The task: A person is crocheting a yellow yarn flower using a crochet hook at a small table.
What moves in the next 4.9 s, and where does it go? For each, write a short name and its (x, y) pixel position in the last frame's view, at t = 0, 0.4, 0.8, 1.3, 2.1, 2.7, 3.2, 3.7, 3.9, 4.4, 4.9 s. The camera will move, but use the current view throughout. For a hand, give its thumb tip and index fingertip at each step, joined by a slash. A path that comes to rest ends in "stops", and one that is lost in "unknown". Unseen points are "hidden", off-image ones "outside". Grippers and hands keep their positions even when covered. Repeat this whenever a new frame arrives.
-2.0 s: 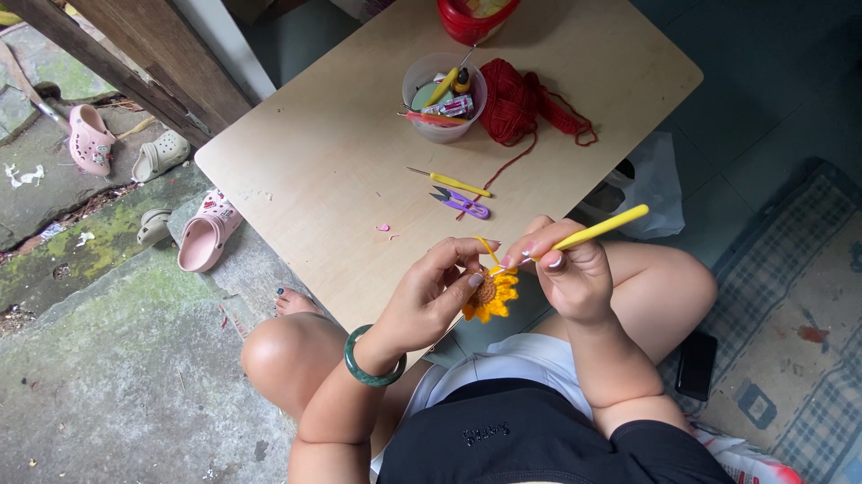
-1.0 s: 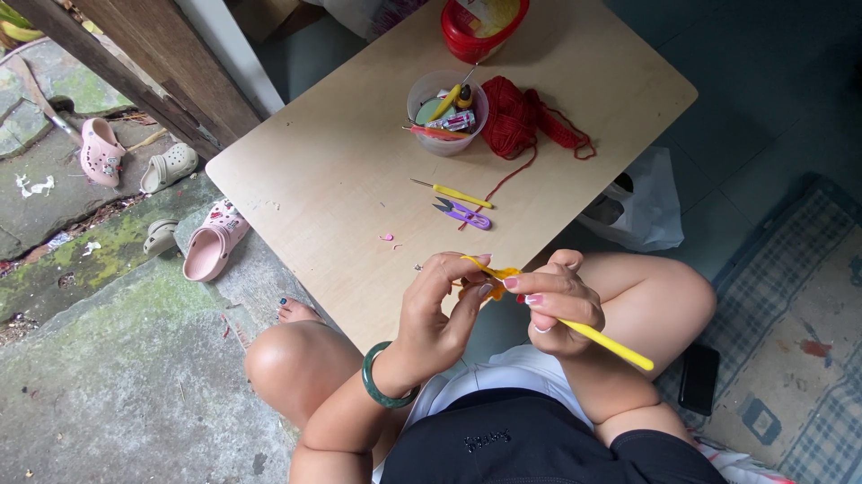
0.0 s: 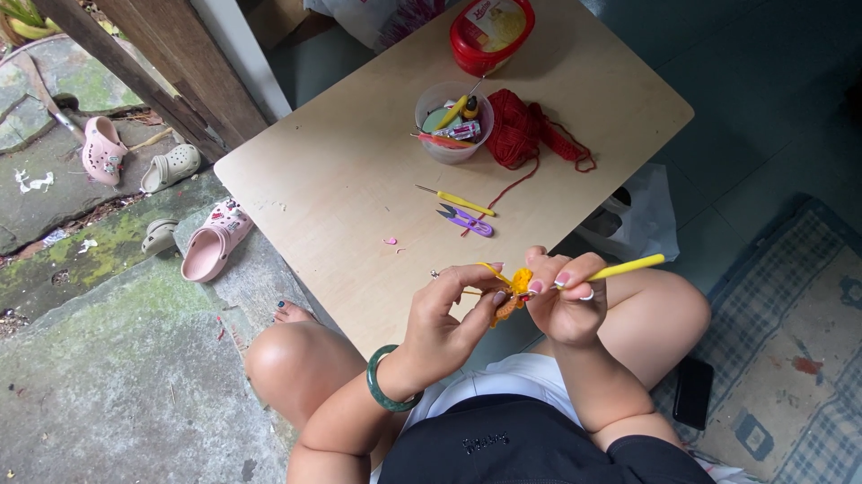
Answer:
yellow-handled crochet hook: (597, 274) (593, 267) (604, 310) (588, 349) (577, 353) (568, 359) (550, 361) (567, 368) (576, 361) (583, 355) (593, 320)
yellow crocheted flower: (513, 293) (518, 297) (516, 299) (512, 300) (524, 301) (516, 299) (497, 301) (515, 319) (508, 320) (493, 299) (486, 291)
left hand: (499, 294)/(499, 275) (502, 298)/(503, 277) (500, 297)/(497, 275) (499, 296)/(501, 279) (512, 305)/(513, 275) (487, 300)/(499, 261) (500, 305)/(481, 252) (524, 339)/(500, 251) (516, 340)/(490, 248) (497, 308)/(474, 235) (481, 291)/(479, 237)
right hand: (588, 290)/(567, 289) (588, 284)/(567, 286) (580, 321)/(563, 310) (547, 344)/(545, 328) (538, 334)/(536, 326) (529, 327)/(526, 322) (510, 332)/(513, 327) (530, 345)/(534, 343) (538, 349)/(539, 341) (540, 343)/(538, 331) (561, 316)/(545, 305)

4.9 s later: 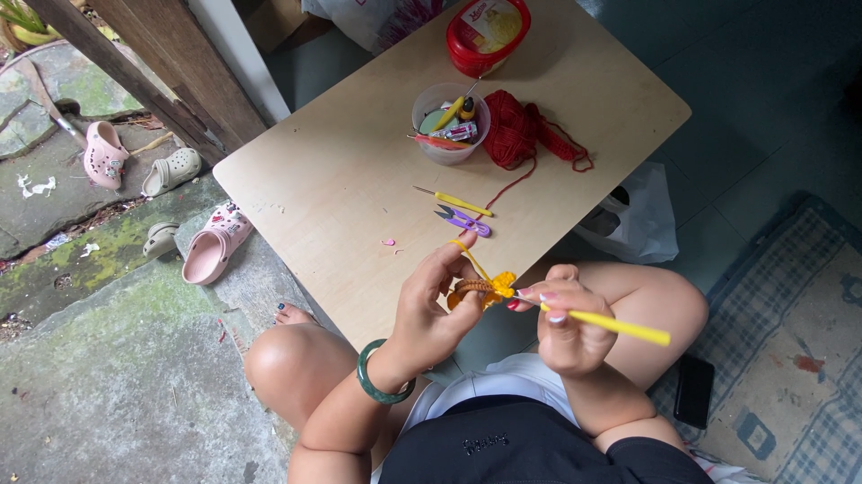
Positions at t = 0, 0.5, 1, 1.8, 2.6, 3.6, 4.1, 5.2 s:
yellow-handled crochet hook: (590, 319) (584, 293) (602, 316) (597, 303) (575, 345) (599, 295) (605, 287) (555, 349)
yellow crocheted flower: (482, 290) (483, 296) (489, 291) (494, 294) (519, 288) (500, 298) (495, 301) (502, 305)
left hand: (478, 290)/(475, 236) (494, 289)/(488, 239) (507, 301)/(507, 256) (518, 300)/(510, 257) (519, 296)/(518, 262) (501, 291)/(494, 245) (495, 292)/(499, 252) (525, 304)/(515, 260)
right hand: (557, 314)/(541, 304) (558, 295)/(541, 288) (569, 327)/(556, 309) (568, 301)/(558, 294) (543, 321)/(534, 313) (574, 293)/(566, 297) (583, 289)/(571, 291) (523, 323)/(526, 326)

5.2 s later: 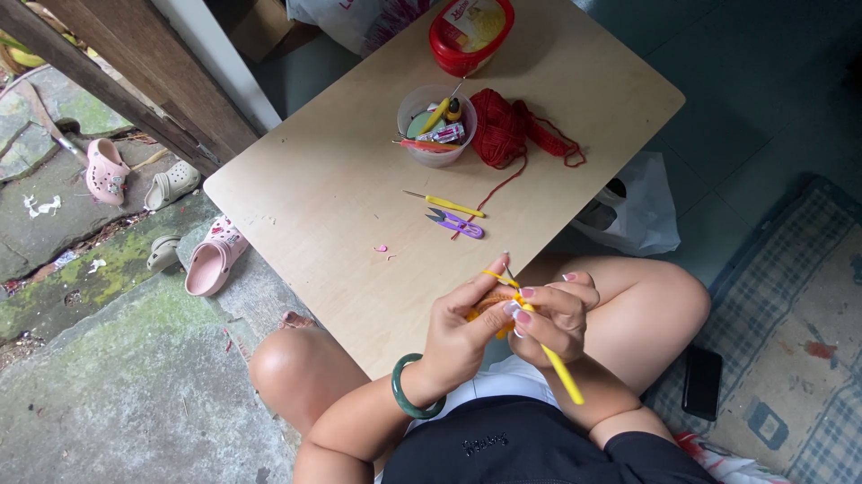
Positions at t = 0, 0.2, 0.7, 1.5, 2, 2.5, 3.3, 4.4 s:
yellow-handled crochet hook: (548, 351) (573, 317) (591, 293) (582, 282) (577, 275) (548, 311) (563, 294) (578, 267)
yellow crocheted flower: (493, 308) (498, 311) (481, 304) (480, 312) (476, 318) (488, 297) (499, 303) (488, 308)
left hand: (517, 306)/(505, 262) (511, 306)/(499, 258) (501, 302)/(493, 257) (508, 313)/(507, 263) (498, 326)/(514, 281) (514, 294)/(499, 247) (507, 300)/(498, 250) (507, 307)/(505, 263)
right hand: (515, 326)/(518, 328) (546, 316)/(530, 314) (572, 299)/(554, 297) (564, 291)/(542, 290) (561, 289)/(541, 291) (517, 308)/(505, 295) (540, 294)/(526, 287) (569, 275)/(550, 274)

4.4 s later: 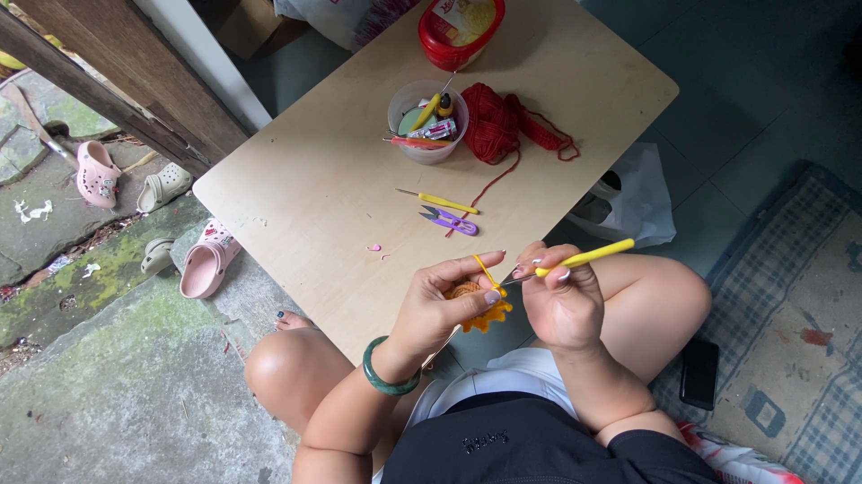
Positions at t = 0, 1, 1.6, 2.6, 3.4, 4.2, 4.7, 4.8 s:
yellow-handled crochet hook: (571, 261) (546, 344) (579, 277) (565, 253) (575, 257) (588, 310) (581, 326) (581, 326)
yellow crocheted flower: (481, 304) (494, 317) (478, 320) (491, 297) (488, 297) (478, 296) stops
left hand: (500, 303)/(498, 259) (511, 307)/(496, 250) (492, 315)/(500, 260) (492, 281)/(501, 254) (491, 295)/(496, 264) (485, 291)/(484, 256) (486, 291)/(479, 251) (485, 290)/(477, 251)
right hand: (562, 269)/(543, 268) (511, 319)/(514, 321) (560, 286)/(552, 283) (556, 256)/(540, 252) (562, 263)/(545, 265) (547, 318)/(537, 308) (536, 329)/(533, 313) (535, 327)/(532, 311)

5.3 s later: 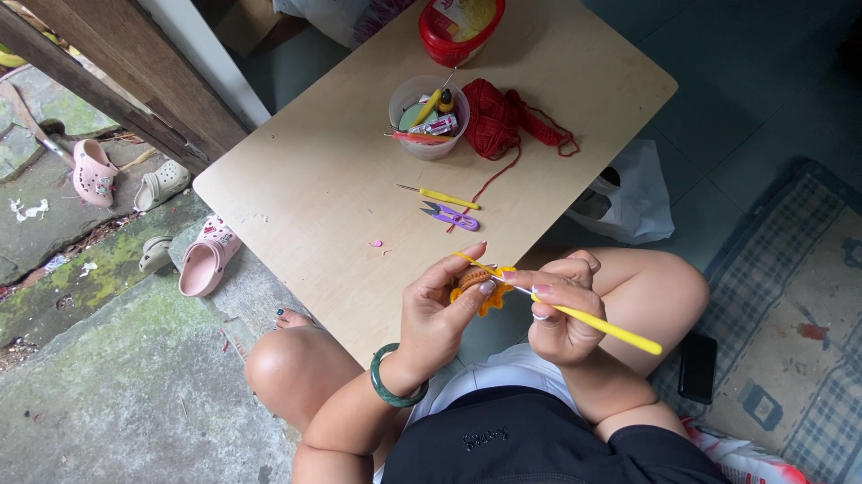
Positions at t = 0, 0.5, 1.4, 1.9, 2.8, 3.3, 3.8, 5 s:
yellow-handled crochet hook: (579, 315) (573, 326) (578, 278) (586, 270) (589, 243) (578, 311) (568, 327) (583, 235)
yellow crocheted flower: (482, 286) (478, 283) (492, 287) (496, 281) (491, 294) (490, 290) (489, 291) (510, 277)
left hand: (490, 288)/(481, 247) (484, 288)/(474, 256) (486, 279)/(469, 234) (484, 271)/(481, 242) (477, 279)/(481, 250) (469, 280)/(470, 250) (469, 282)/(470, 255) (480, 284)/(476, 235)
right hand: (536, 318)/(533, 301) (529, 319)/(530, 304) (550, 279)/(539, 277) (554, 273)/(542, 269) (578, 259)/(557, 254) (529, 314)/(527, 301) (522, 321)/(520, 305) (579, 245)/(557, 241)

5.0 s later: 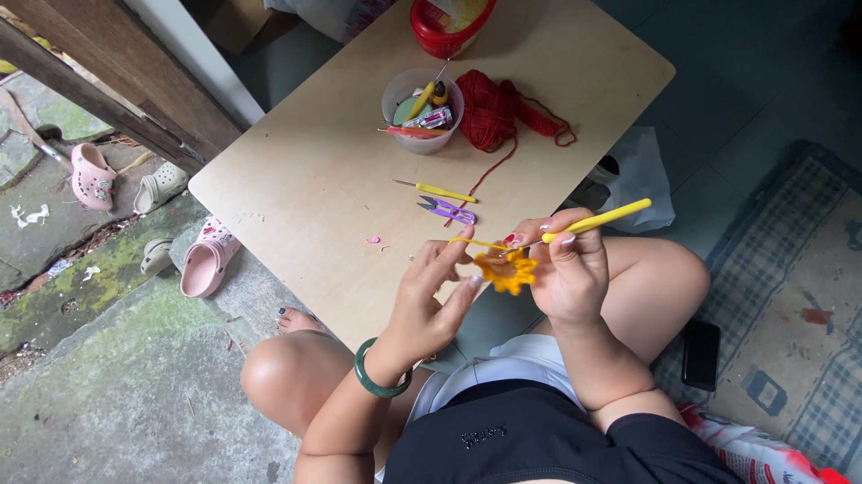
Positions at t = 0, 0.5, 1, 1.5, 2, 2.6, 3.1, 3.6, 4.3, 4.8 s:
yellow-handled crochet hook: (579, 226) (557, 230) (556, 229) (566, 239) (574, 267) (571, 320) (561, 334) (588, 316) (549, 261) (575, 281)
yellow crocheted flower: (506, 270) (503, 278) (503, 282) (491, 289) (490, 288) (490, 292) (485, 290) (500, 316) (494, 287) (495, 292)
left hand: (476, 278)/(471, 229) (495, 281)/(463, 215) (496, 282)/(467, 210) (486, 278)/(470, 214) (484, 280)/(472, 225) (483, 283)/(467, 232) (477, 283)/(458, 241) (479, 302)/(474, 271) (483, 290)/(457, 228) (482, 292)/(464, 233)
right hand: (575, 236)/(553, 233) (548, 242)/(529, 239) (541, 238)/(529, 237) (544, 249)/(529, 252) (541, 282)/(526, 277) (526, 321)/(529, 302) (518, 324)/(525, 310) (561, 324)/(552, 318) (545, 272)/(535, 279) (558, 292)/(541, 292)

